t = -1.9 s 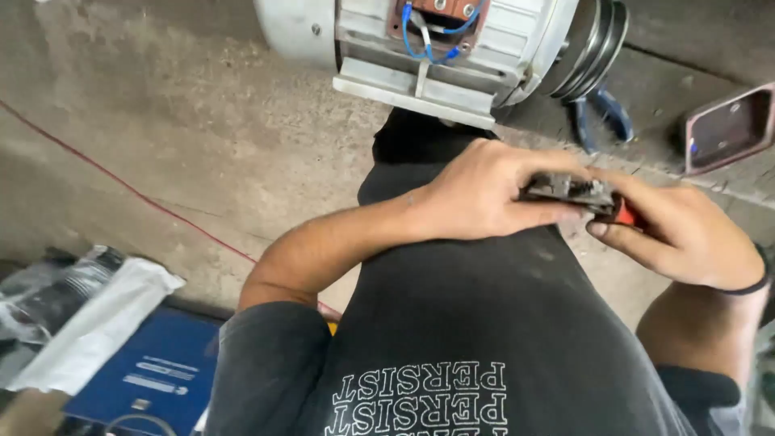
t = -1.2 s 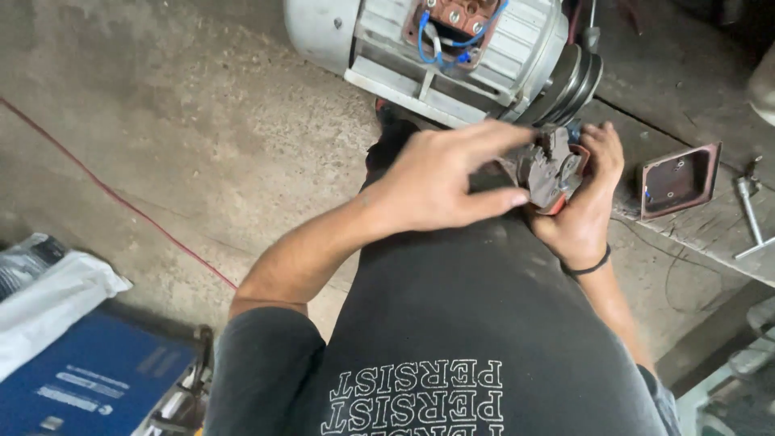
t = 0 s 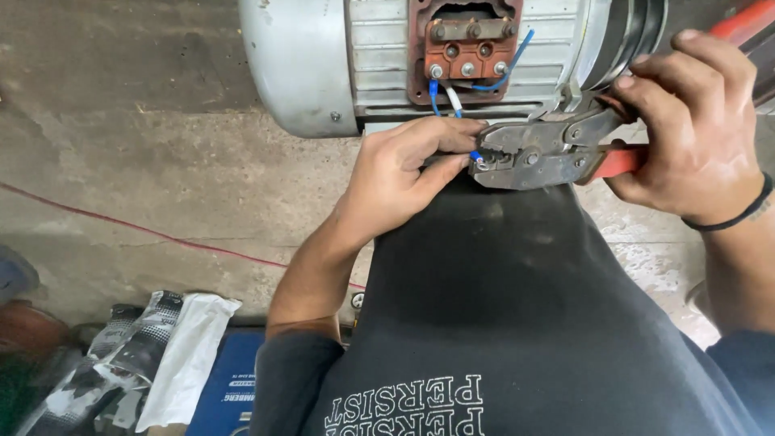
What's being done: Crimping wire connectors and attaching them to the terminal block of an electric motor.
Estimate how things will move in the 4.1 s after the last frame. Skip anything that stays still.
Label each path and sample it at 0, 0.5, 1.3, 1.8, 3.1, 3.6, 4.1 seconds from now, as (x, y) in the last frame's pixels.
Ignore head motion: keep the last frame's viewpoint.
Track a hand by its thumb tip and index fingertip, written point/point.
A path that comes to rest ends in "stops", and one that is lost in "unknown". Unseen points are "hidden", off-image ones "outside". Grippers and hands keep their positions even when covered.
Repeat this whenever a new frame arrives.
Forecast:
red-handled crimping pliers: (576, 145) (571, 144) (565, 147) (566, 143) (569, 139) (643, 53) outside
wire with blue ring terminal: (475, 156) (472, 152) (471, 148) (466, 152) (456, 161) (489, 135) (471, 127)
left hand: (465, 155)/(471, 145) (460, 152)/(464, 146) (459, 150)/(464, 146) (482, 182)/(470, 98) (473, 184)/(484, 127) (482, 137)/(479, 118) (480, 131)/(447, 115)
right hand: (584, 158)/(628, 79) (592, 143)/(622, 78) (580, 160)/(609, 97) (574, 170)/(615, 101) (597, 122)/(644, 93) unknown

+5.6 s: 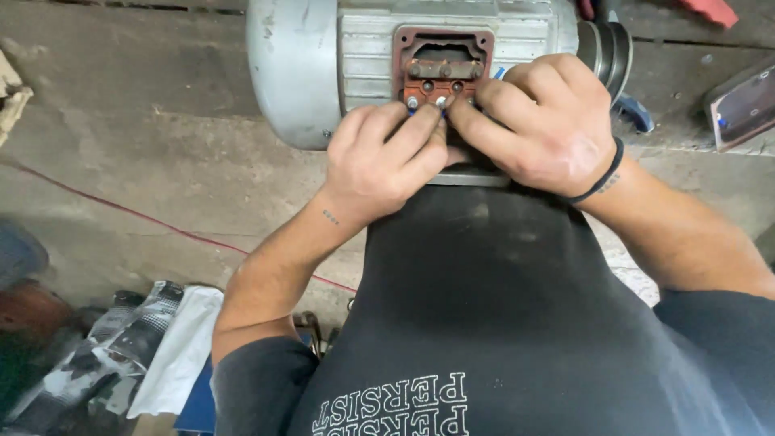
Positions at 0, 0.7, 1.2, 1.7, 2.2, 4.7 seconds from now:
wire with blue ring terminal: (442, 113) (443, 118) (440, 120) (429, 120) (457, 121) (414, 121)
left hand: (466, 147)/(435, 131) (454, 139)/(433, 125) (452, 144)/(436, 125) (437, 140)/(431, 124) (456, 132)/(456, 139) (422, 142)/(412, 130)
right hand: (458, 107)/(452, 102) (759, 156)/(761, 161) (740, 111)/(755, 109) (717, 107)/(731, 111) (483, 106)/(488, 81) outside

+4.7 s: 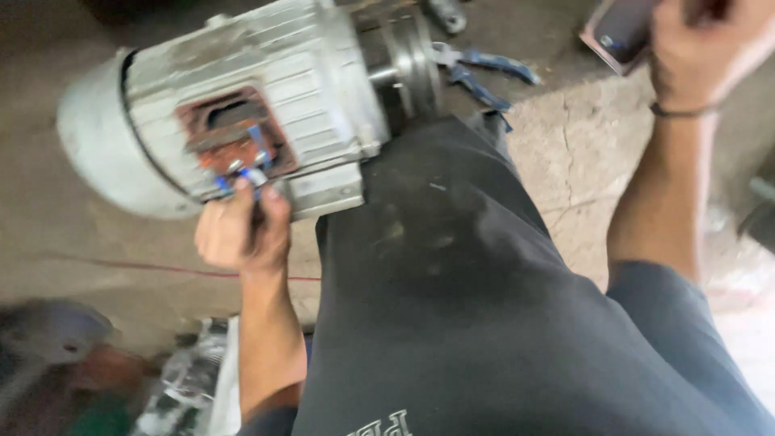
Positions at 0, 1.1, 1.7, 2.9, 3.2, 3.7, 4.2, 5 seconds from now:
wire with blue ring terminal: (249, 176) (250, 181) (256, 175) (258, 172) (233, 180) (205, 185) (284, 158) (280, 164)
left hand: (266, 192)/(251, 184) (255, 200)/(263, 194) (260, 186)/(265, 190) (265, 184)/(265, 183) (244, 196)/(241, 189) (208, 209)/(222, 190) (304, 184)/(284, 163) (292, 180)/(278, 175)
right hand: outside/(707, 13) (276, 143)/(297, 130) (310, 164)/(331, 119) (322, 164)/(291, 119) unknown

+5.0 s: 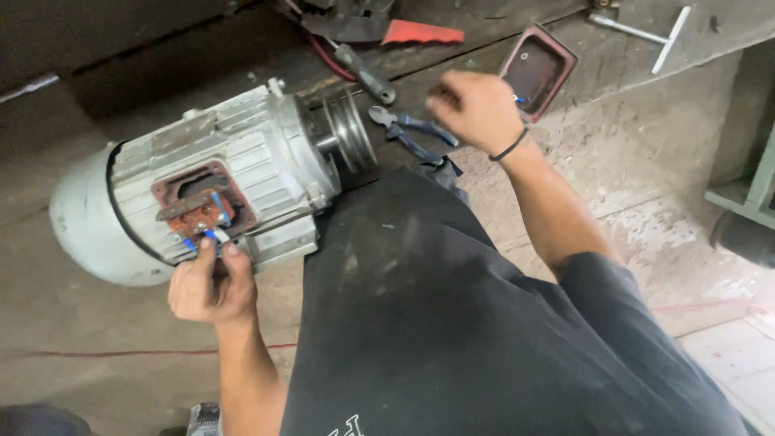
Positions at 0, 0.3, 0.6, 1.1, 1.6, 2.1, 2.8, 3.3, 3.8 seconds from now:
wire with blue ring terminal: (213, 235) (210, 237) (216, 236) (211, 239) (208, 230) (197, 239) (197, 240) (202, 232) (203, 231)
metal T-handle socket wrench: (638, 33) (631, 35) (625, 38) outside (233, 178) (262, 170) (206, 228) (213, 180) (253, 185)
left hand: (225, 247)/(213, 244) (221, 250)/(207, 245) (226, 248)/(214, 245) (219, 255)/(215, 247) (210, 246)/(227, 245) (203, 256)/(215, 253) (199, 258)/(216, 263) (204, 249)/(219, 251) (205, 246)/(221, 252)
right hand: (437, 102)/(453, 92) (665, 22)/(632, 57) (638, 36)/(642, 49) outside (199, 227)/(211, 215) (213, 215)/(244, 183) (197, 275)/(160, 234) (197, 242)/(188, 212) (222, 242)/(204, 180)

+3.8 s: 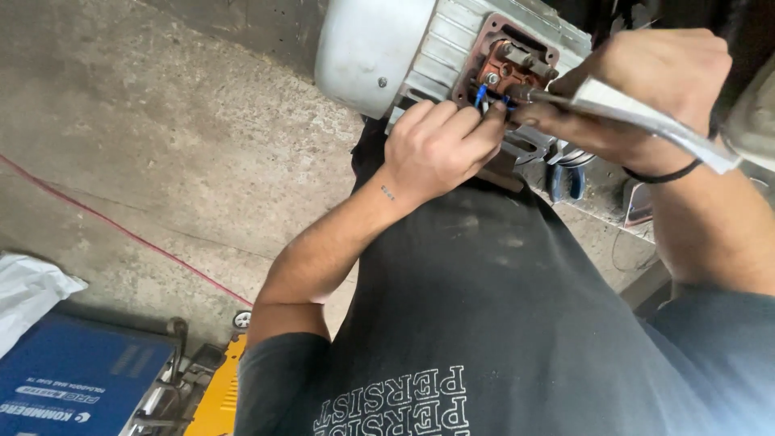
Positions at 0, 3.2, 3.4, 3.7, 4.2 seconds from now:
wire with blue ring terminal: (505, 101) (491, 138) stops
metal T-handle socket wrench: (599, 107) hidden (604, 262) (651, 287) (675, 230)
left hand: (500, 113)/(488, 130) (472, 181)/(491, 115) (466, 160)/(481, 121) (477, 116)/(465, 105) (454, 142)/(454, 124)

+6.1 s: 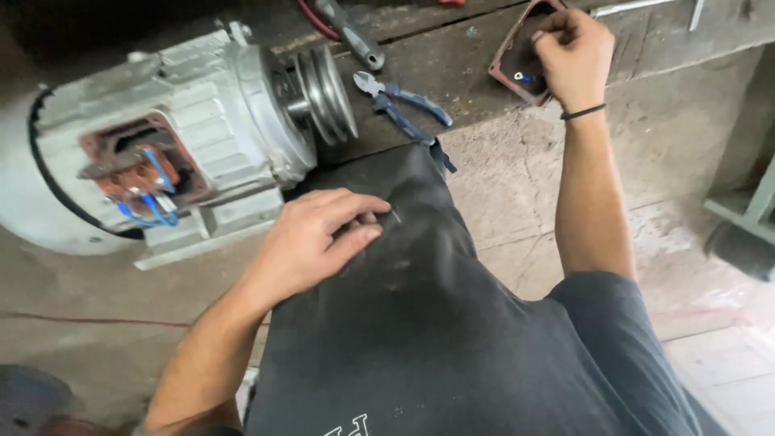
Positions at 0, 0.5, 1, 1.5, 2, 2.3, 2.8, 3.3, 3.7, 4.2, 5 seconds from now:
left hand: (374, 225)/(386, 210) (432, 187)/(438, 174) (521, 42)/(526, 43) (519, 25)/(521, 24) (450, 137)/(440, 135) (176, 228)/(179, 230) (132, 196)/(136, 199) (118, 198)/(120, 182) (129, 211)/(118, 192) (109, 203)/(113, 196) (139, 197)/(136, 190)
right hand: (544, 36)/(542, 31) (560, 24)/(567, 40) (562, 52)/(562, 50) (558, 56)/(557, 54) (537, 61)/(544, 55) (438, 92)/(446, 85) (342, 129)/(348, 122) (302, 158)/(309, 155) (151, 203)/(146, 197) (170, 199)/(166, 190) (259, 140)/(278, 124)

